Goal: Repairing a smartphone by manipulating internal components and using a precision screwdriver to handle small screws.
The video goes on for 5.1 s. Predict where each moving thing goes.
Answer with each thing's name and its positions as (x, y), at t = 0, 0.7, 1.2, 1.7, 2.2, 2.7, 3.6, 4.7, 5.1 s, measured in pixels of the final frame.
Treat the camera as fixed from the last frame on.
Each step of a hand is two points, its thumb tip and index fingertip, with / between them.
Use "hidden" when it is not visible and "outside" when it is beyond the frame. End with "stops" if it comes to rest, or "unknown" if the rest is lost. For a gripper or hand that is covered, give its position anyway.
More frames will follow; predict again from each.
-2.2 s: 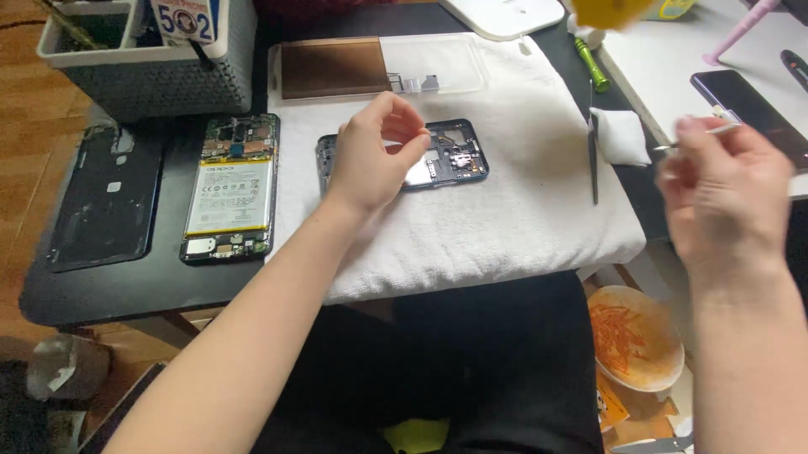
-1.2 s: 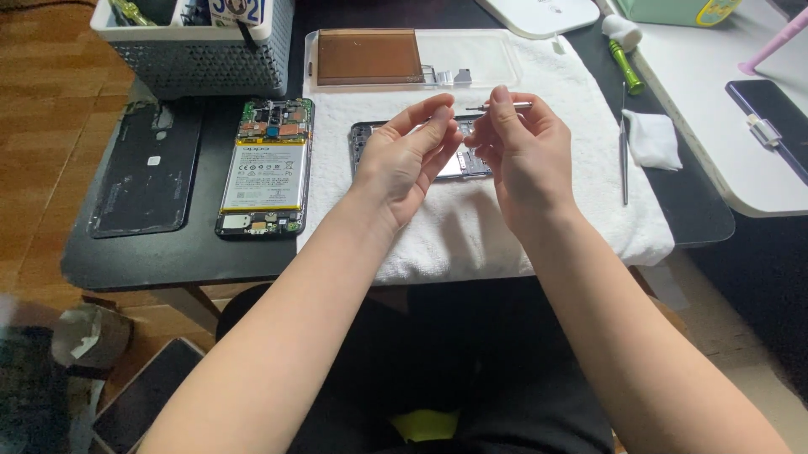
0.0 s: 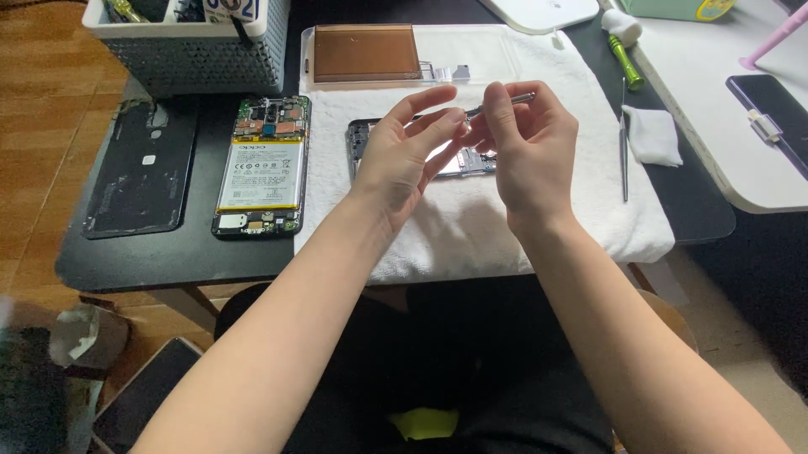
silver precision screwdriver: (500, 105) (488, 101) (535, 90) (527, 126) (528, 128) (526, 129) (528, 117) (513, 111) (508, 115)
black phone midframe with silver plate: (429, 148) (429, 148) (429, 148) (429, 148) (434, 146) (434, 146) (431, 158) (474, 214) (473, 209)
left hand: (464, 117)/(455, 92) (455, 114)/(442, 106) (503, 109)/(491, 99) (445, 122)/(446, 108) (447, 148)/(439, 118) (479, 169)/(445, 114) (498, 176)/(431, 128) (422, 129)/(419, 126) (428, 125)/(423, 120)
right hand: (491, 84)/(490, 102) (468, 89)/(474, 106) (517, 78)/(525, 101) (511, 117)/(525, 132) (513, 117)/(513, 132) (517, 112)/(515, 130) (516, 99)/(514, 120) (500, 96)/(499, 112) (495, 101)/(494, 117)

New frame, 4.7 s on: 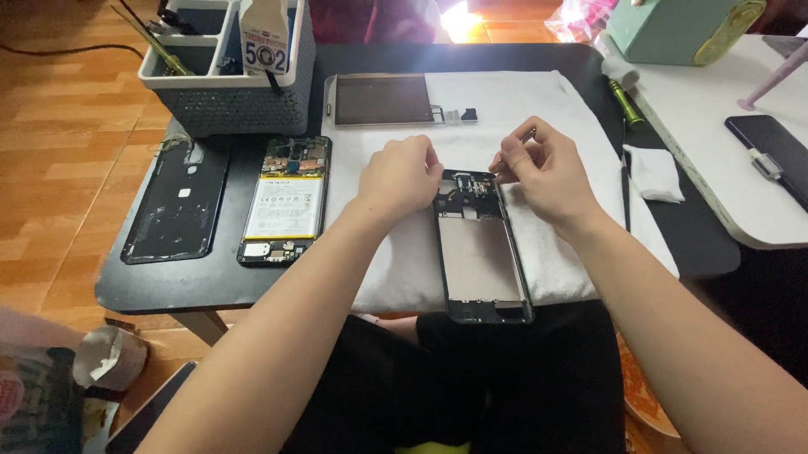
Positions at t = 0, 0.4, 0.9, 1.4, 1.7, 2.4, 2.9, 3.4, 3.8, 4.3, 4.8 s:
silver precision screwdriver: (514, 150) (509, 153) (505, 160) (500, 165) (503, 175) (502, 178) (496, 181) (492, 188) stops
left hand: (430, 165)/(428, 162) (435, 162)/(431, 157) (453, 181)/(446, 169) (444, 181)/(446, 168) (446, 183)/(446, 170) (465, 191)/(450, 176) (464, 189)/(454, 175) (472, 189)/(455, 182) stops
right hand: (501, 136)/(502, 151) (497, 141)/(497, 155) (493, 149)/(496, 160) (488, 152)/(491, 161) (490, 165)/(493, 175) (489, 161)/(492, 175) (483, 167)/(488, 179) (483, 175)/(493, 191) (479, 174)/(491, 194) (476, 175)/(490, 195) (472, 177)/(488, 195)

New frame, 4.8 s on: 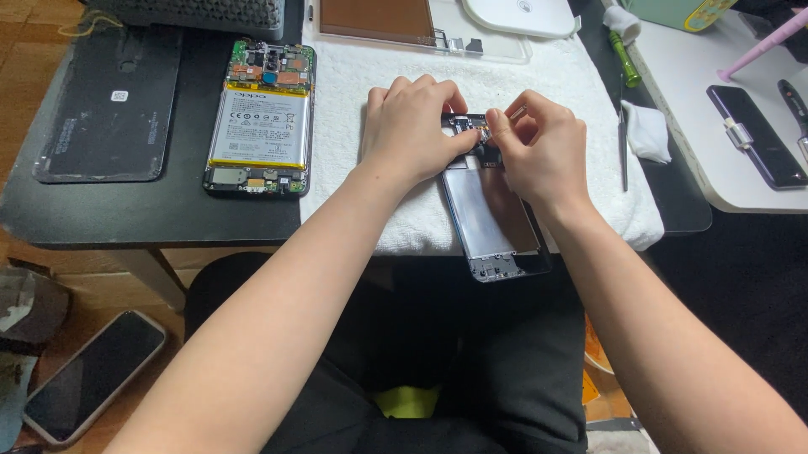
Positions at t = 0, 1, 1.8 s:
left hand: (483, 132)/(458, 120) (484, 135)/(459, 122) (482, 139)/(493, 138)

